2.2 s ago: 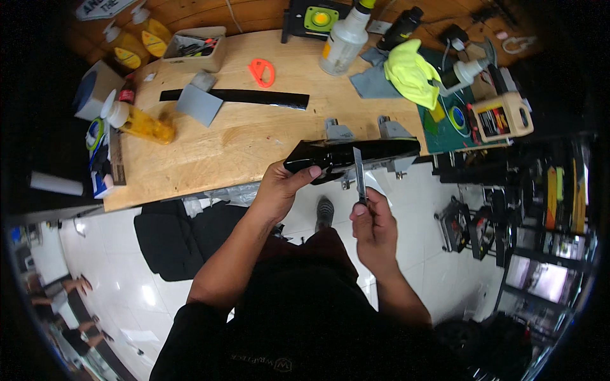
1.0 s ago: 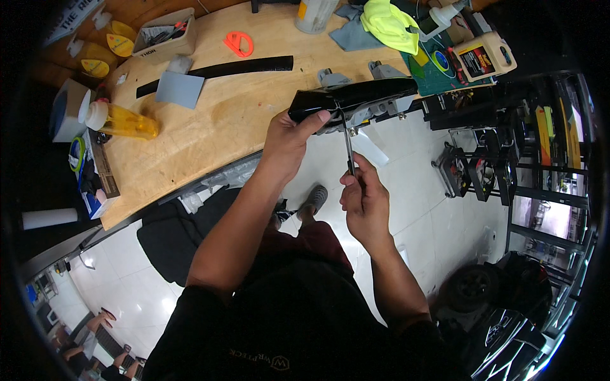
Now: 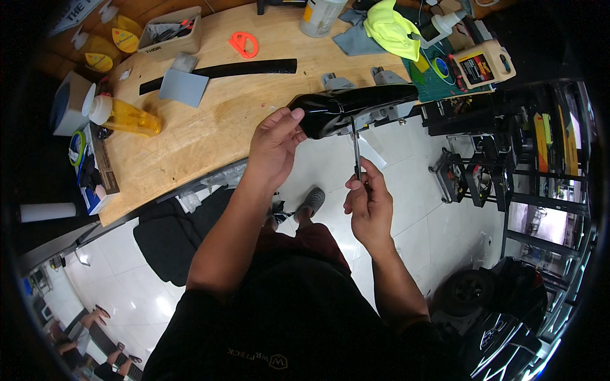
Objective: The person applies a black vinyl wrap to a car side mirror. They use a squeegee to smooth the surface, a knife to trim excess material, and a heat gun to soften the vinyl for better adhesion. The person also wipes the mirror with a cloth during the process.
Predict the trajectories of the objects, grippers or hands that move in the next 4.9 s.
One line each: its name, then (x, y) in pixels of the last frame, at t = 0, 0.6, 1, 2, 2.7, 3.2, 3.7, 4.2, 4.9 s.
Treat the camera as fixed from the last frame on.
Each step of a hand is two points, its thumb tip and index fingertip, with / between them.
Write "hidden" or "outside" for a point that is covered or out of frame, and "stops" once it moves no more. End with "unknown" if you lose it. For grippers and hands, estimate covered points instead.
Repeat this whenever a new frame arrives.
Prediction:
slim metal utility knife: (357, 160) (352, 145) (354, 147) (385, 142) (380, 94) (383, 89) (376, 130) (363, 138) (356, 157)
left hand: (298, 113)/(303, 109) (320, 109)/(322, 107) (328, 117)/(329, 108) (326, 114)/(326, 110) (318, 115)/(316, 121) (330, 112)/(334, 108) (333, 105)/(334, 101) (329, 118)/(323, 104) (332, 110)/(327, 98)
right hand: (356, 183)/(359, 161) (354, 170)/(356, 150) (353, 174)/(356, 153) (354, 155)/(374, 142) (348, 113)/(372, 98) (353, 116)/(371, 100) (374, 156)/(376, 133) (368, 160)/(358, 144) (356, 163)/(350, 160)

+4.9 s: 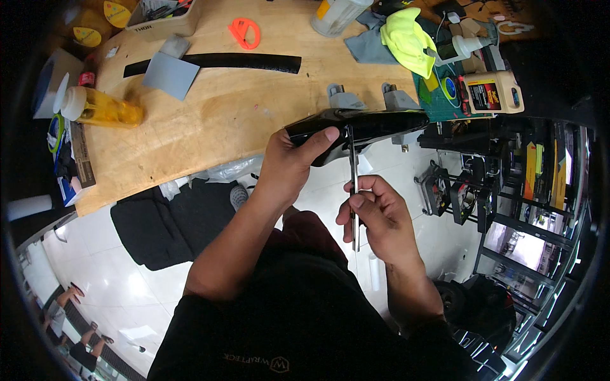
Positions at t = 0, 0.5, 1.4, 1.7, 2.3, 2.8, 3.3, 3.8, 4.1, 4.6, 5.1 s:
slim metal utility knife: (354, 189) (356, 189) (354, 180) (352, 178) (357, 182) (346, 171) (348, 206) (376, 72) (336, 92) (332, 96) (333, 98)
black vinyl offcut: (310, 131) (310, 133) (309, 127) (304, 124) (306, 122) (303, 121) (321, 120) (309, 141) (293, 157) (293, 166) (290, 173)
left hand: (335, 133)/(331, 115) (334, 130)/(334, 124) (333, 130)/(333, 128) (334, 132)/(331, 119) (327, 155)/(327, 147) (329, 156)/(325, 147) (320, 156)/(318, 152) (299, 130)/(305, 134) (291, 137)/(293, 141) (293, 139)/(292, 141) (289, 134)/(289, 137)
right hand: (353, 196)/(345, 190) (354, 193)/(346, 187) (353, 185)/(346, 183) (351, 183)/(342, 181) (356, 204)/(350, 194) (346, 194)/(342, 184) (356, 225)/(351, 214) (397, 80)/(382, 66) (352, 70)/(332, 74) (337, 73)/(322, 78) (337, 78)/(323, 83)

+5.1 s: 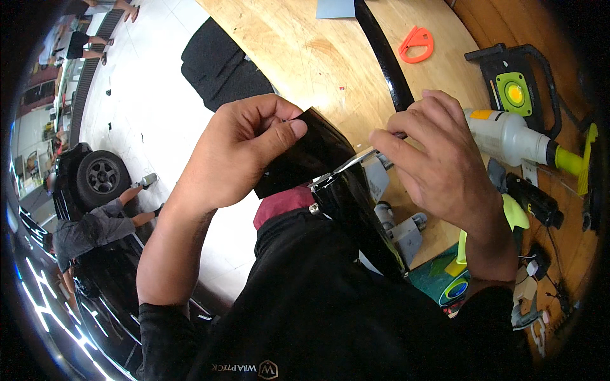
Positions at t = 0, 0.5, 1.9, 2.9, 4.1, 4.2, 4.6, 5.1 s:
slim metal utility knife: (364, 154) (363, 153) (443, 159) stops
black vinyl offcut: (303, 154) (299, 154) (315, 160) stops
neon yellow cloth: (512, 214) (512, 214) (512, 214) (480, 330) (484, 276) (486, 270) (479, 252) (483, 260)
left hand: (301, 123)/(304, 127) (299, 123)/(304, 125) (290, 191)/(314, 147) (255, 97)/(272, 92) (332, 171)/(329, 158) (328, 169)/(324, 158) (312, 163)/(306, 159) (290, 155)/(292, 146)
right hand: (401, 154)/(384, 139) (400, 152)/(381, 137) (464, 198)/(474, 185) (482, 354)/(495, 345) (523, 300)/(529, 304) (524, 290)/(531, 294) (451, 217)/(451, 217) (498, 274)/(505, 270)

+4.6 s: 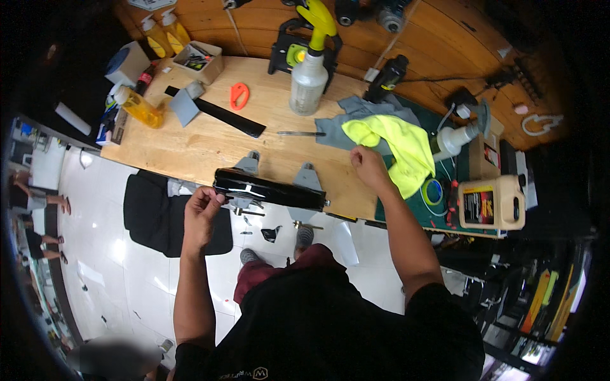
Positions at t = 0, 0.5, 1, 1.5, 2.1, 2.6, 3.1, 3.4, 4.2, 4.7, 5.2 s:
neon yellow cloth: (398, 148) (403, 146) (167, 113) (189, 142) (189, 142) (189, 142) (189, 142) (189, 142) (189, 142) (194, 142) (147, 114)
yellow squeegee: (402, 173) (402, 173) (402, 173) (422, 158) (262, 187) (273, 185) (256, 188) (303, 183) (255, 190) (277, 155) (260, 126)
left hand: (223, 197)/(219, 197) (205, 197)/(205, 193) (167, 102)/(152, 82) (222, 192)/(226, 183) (248, 193)/(247, 190) (246, 195)/(248, 186) (235, 186)/(241, 177) (230, 183)/(236, 166) (226, 187)/(234, 176) (202, 150)/(200, 133) (122, 115)/(124, 100)
right hand: (352, 155)/(354, 156) (424, 136)/(424, 128) (408, 150)/(417, 142) (424, 161)/(427, 152) (248, 199)/(252, 193) (259, 202)/(259, 194) (241, 203)/(245, 196) (266, 201)/(267, 187) (247, 174)/(246, 169) (252, 142)/(261, 133) (229, 103)/(244, 89)

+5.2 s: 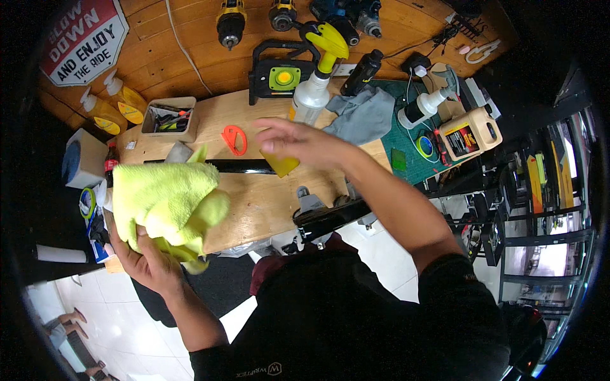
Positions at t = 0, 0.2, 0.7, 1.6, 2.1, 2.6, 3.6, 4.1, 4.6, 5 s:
neon yellow cloth: (170, 205) (261, 154) (350, 197) (319, 140) (224, 204) stops
left hand: (143, 222)/(132, 202) (281, 214)/(242, 165) (316, 233)/(309, 221) (302, 237)/(272, 225) (248, 364)/(241, 361) (205, 373)/(203, 370) (85, 346)/(84, 345) (67, 305)/(67, 298) (52, 279)/(51, 271) (85, 324)/(87, 317)
right hand: (266, 153)/(260, 131) (277, 179)/(255, 139) (365, 220)/(354, 208) (330, 142)/(325, 90) (165, 301)/(151, 289) (188, 309)/(185, 299) (51, 289)/(51, 282) (45, 273)/(46, 266) unknown

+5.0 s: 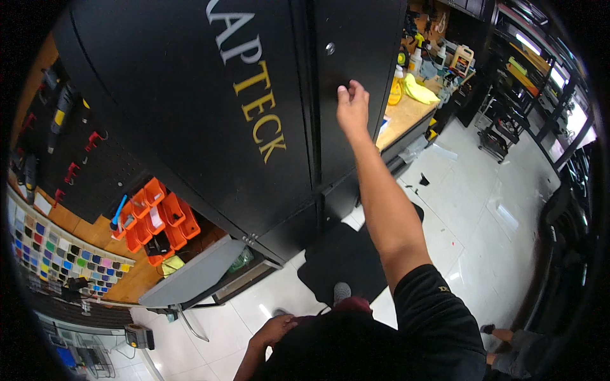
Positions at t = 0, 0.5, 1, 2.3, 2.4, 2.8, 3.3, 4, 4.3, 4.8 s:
plain black cabinet door: (355, 81) (408, 87) (421, 115) (428, 94) (428, 94) (428, 94) (428, 94) (428, 94) hidden hidden
black cabinet door with WRAPTECK logo: (238, 86) (238, 86) (231, 87) (126, 255) (132, 252) (119, 232) (214, 225) (278, 200) hidden hidden
teal Makita heat gun: hidden hidden hidden hidden hidden hidden (352, 195) (514, 242) (505, 203) (551, 153)
left hand: (293, 323)/(289, 317) (299, 298)/(294, 287) (296, 174)/(293, 148) (273, 328)/(255, 320) (270, 327)/(253, 317) (263, 327)/(250, 317) (289, 306)/(279, 298) (394, 208)/(385, 193) (484, 242)/(485, 234) (477, 227)/(472, 228)
right hand: (335, 89)/(343, 82) (386, 154)/(390, 159) (440, 141)/(441, 143) (262, 152)/(267, 142) (264, 157)/(269, 147) (258, 162)/(263, 148) (383, 231)/(378, 200) (506, 280)/(511, 263) (500, 241)/(506, 226) (542, 177)/(550, 175)

